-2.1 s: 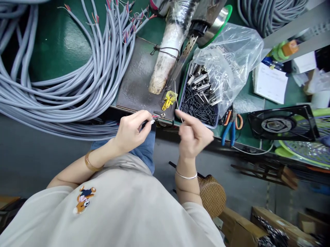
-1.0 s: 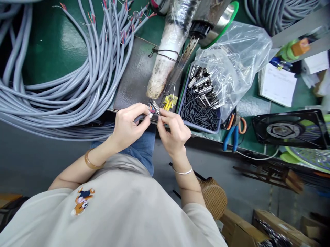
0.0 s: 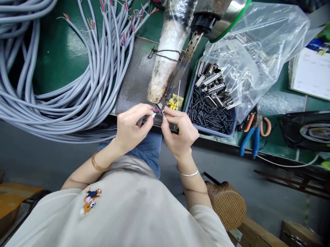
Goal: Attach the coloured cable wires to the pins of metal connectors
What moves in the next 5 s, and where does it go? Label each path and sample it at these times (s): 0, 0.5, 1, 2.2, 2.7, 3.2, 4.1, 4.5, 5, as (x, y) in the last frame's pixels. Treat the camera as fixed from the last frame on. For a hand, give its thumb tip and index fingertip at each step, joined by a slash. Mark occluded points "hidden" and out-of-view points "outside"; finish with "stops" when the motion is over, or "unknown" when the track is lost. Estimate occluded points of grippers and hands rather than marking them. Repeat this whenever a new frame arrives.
grey cable with coloured wires: (143, 120) (144, 119) (144, 120) (145, 123) (145, 131) hidden hidden hidden hidden
metal pin connector: (160, 110) (161, 109) (162, 109) (160, 120) (163, 129) hidden hidden hidden hidden
grey cable with coloured wires: (74, 27) (74, 27) (74, 27) (74, 27) (74, 27) (74, 27) (85, 49) (74, 34) (77, 65)
thin solder wire: (178, 95) (176, 98) hidden (176, 101) (173, 108) (222, 129) (191, 120) (197, 114) (235, 148)
left hand: (151, 114)/(154, 118) (153, 113)/(154, 118) (153, 113)/(155, 118) (153, 119)/(157, 120) (154, 129)/(156, 132) (125, 95)/(119, 84) (84, 140)/(90, 124) (90, 134)/(88, 121) (91, 134)/(97, 115)
right hand: (164, 118)/(163, 122) (163, 118)/(163, 121) (162, 115)/(163, 117) (163, 123)/(164, 126) (170, 124)/(171, 123) (224, 196)/(211, 172) (203, 136)/(209, 130) (205, 129)/(207, 129) (288, 197)/(257, 167)

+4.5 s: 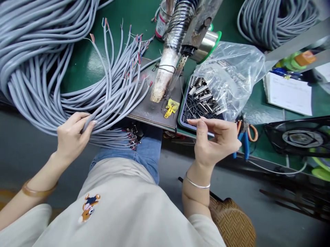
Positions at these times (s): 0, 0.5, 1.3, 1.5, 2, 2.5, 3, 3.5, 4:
grey cable with coloured wires: (98, 53) (100, 73) (150, 130) stops
thin solder wire: (190, 110) (213, 121) (173, 110) (174, 107) (172, 105) (172, 105) (173, 106) (175, 107) (177, 108)
left hand: (101, 126)/(102, 114) (122, 99)/(120, 98) (166, 132)/(159, 128) (160, 127)/(157, 122) (157, 128)/(157, 124) (158, 128)/(156, 122) (163, 129)/(157, 126) (163, 130)/(156, 126) (160, 129)/(157, 127)
right hand: (197, 121)/(198, 122) (245, 144)/(229, 134) (163, 124)/(163, 126) (163, 124)/(162, 128) (162, 123)/(161, 126) (164, 122)/(162, 126) (164, 123)/(163, 125) (169, 123)/(167, 116) (172, 123)/(168, 122)

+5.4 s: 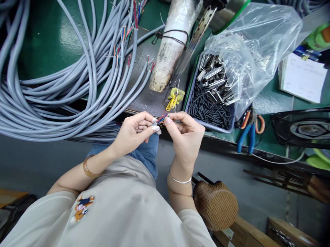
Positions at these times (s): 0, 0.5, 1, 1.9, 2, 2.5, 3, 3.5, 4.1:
left hand: (165, 133)/(156, 125) (159, 126)/(159, 122) (160, 128)/(160, 125) (162, 132)/(159, 127) (165, 134)/(155, 128) (160, 127)/(159, 128) (161, 119)/(151, 123) (159, 120)/(155, 126) (158, 122)/(149, 125)
right hand: (165, 118)/(164, 120) (163, 122)/(162, 124) (163, 121)/(164, 124) (164, 120)/(163, 122) (162, 121)/(160, 124) (163, 123)/(161, 126) (170, 118)/(164, 121) (161, 121)/(160, 126) (161, 128)/(159, 132)

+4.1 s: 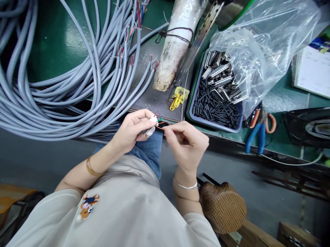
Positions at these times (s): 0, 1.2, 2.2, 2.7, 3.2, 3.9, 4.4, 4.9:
grey cable with coloured wires: (147, 124) (149, 129) (145, 120) (139, 124) (145, 126) (129, 135) (128, 135) (150, 120)
metal pin connector: hidden hidden hidden hidden (260, 102) (218, 112) (213, 105) (174, 111)
thin solder wire: (184, 99) (184, 94) (211, 102) (214, 94) (211, 93) (205, 91) (197, 88) (182, 97)
left hand: (162, 122)/(152, 124) (166, 128)/(159, 131) (161, 114)/(154, 119) (154, 118)/(148, 122) (163, 124)/(153, 128) (134, 136)/(131, 139) (134, 138)/(130, 139) (164, 118)/(158, 122)
right hand: (165, 128)/(163, 131) (167, 123)/(163, 124) (220, 110)/(225, 114) (215, 102)/(221, 103) (268, 100)/(291, 109) (224, 115)/(231, 123) (207, 116)/(213, 115) (178, 121)/(177, 120)

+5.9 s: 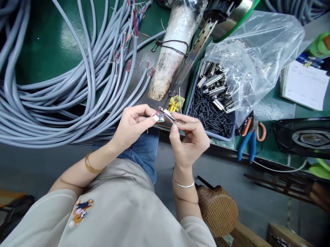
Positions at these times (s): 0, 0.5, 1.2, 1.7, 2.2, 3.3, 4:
grey cable with coloured wires: (147, 119) (149, 128) (149, 119) (149, 117) (148, 117) stops
thin solder wire: (180, 100) (177, 107) (182, 99) (180, 99) (179, 100) (177, 103) (176, 102)
left hand: (161, 119)/(156, 122) (164, 129)/(159, 131) (164, 118)/(158, 122) (164, 117)/(157, 121) (161, 116)/(156, 119) (160, 119)/(155, 123) (162, 115)/(158, 120)
right hand: (173, 125)/(173, 128) (168, 131)/(166, 129) (172, 125)/(174, 130) (171, 123)/(174, 128) (170, 122)/(172, 126) (169, 123)/(170, 127) (167, 121)/(169, 125)

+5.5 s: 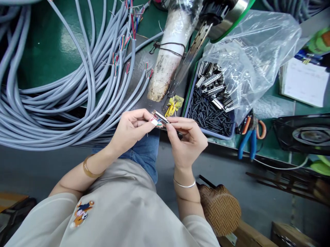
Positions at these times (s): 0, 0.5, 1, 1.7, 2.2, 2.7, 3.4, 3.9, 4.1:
grey cable with coloured wires: (146, 122) (145, 118) (146, 117) (145, 120) (145, 118) stops
metal pin connector: (161, 117) (163, 111) (162, 111) (160, 113) (160, 110) (163, 108) (160, 111) (161, 108) (160, 108)
left hand: (160, 124)/(153, 126) (159, 116)/(156, 120) (159, 115)/(156, 120) (159, 121)/(152, 122) (160, 117)/(154, 116) (159, 112)/(153, 113) (158, 118)/(153, 118) (157, 112)/(153, 115) (157, 114)/(153, 115)
right hand: (167, 125)/(168, 127) (167, 120)/(169, 123) (164, 122)/(165, 126) (166, 123)/(165, 125) (165, 121)/(164, 126) (164, 117)/(165, 120) (164, 122)/(164, 125) (163, 116)/(163, 118) (161, 118)/(162, 122)

